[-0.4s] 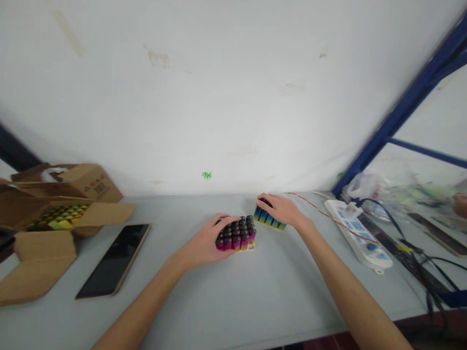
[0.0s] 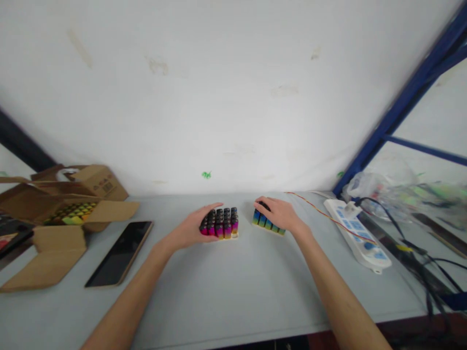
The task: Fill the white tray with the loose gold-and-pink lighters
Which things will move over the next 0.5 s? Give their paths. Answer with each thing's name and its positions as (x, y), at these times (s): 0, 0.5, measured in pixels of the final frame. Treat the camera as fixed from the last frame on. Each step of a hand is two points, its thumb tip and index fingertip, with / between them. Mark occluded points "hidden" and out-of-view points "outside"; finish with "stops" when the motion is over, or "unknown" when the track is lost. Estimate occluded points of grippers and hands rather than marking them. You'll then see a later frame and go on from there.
white tray of gold-and-pink lighters: (220, 225) (189, 215)
left hand: (219, 237)/(223, 206) (189, 226)/(189, 195)

